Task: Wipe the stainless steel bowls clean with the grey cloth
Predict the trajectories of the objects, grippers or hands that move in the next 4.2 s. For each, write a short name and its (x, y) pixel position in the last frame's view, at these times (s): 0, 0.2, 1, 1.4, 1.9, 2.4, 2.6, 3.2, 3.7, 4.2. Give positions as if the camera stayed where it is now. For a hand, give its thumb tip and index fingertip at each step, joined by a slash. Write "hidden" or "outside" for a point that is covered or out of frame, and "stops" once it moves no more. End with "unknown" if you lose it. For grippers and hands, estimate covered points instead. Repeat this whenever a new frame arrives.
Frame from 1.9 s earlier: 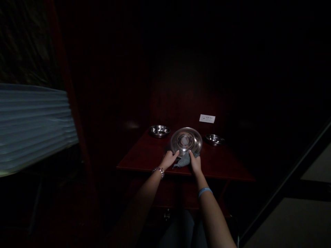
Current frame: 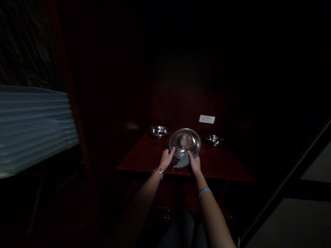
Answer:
left hand: (175, 148)/(175, 153) (178, 149)/(178, 152) (180, 153)/(181, 152) (176, 150)/(177, 149) (181, 153)/(181, 151) (182, 156)/(181, 152) stops

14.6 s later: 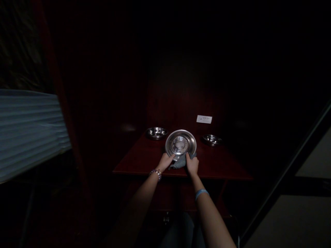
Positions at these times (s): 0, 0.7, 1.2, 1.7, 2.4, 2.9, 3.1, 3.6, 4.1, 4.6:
left hand: (175, 154)/(177, 153) (175, 154)/(177, 153) (175, 154)/(177, 153) (175, 154)/(177, 152) (175, 154)/(177, 153) (175, 154)/(177, 153) (175, 154)/(177, 153) (175, 154)/(177, 154) (174, 154)/(176, 153) (170, 150)/(170, 148)

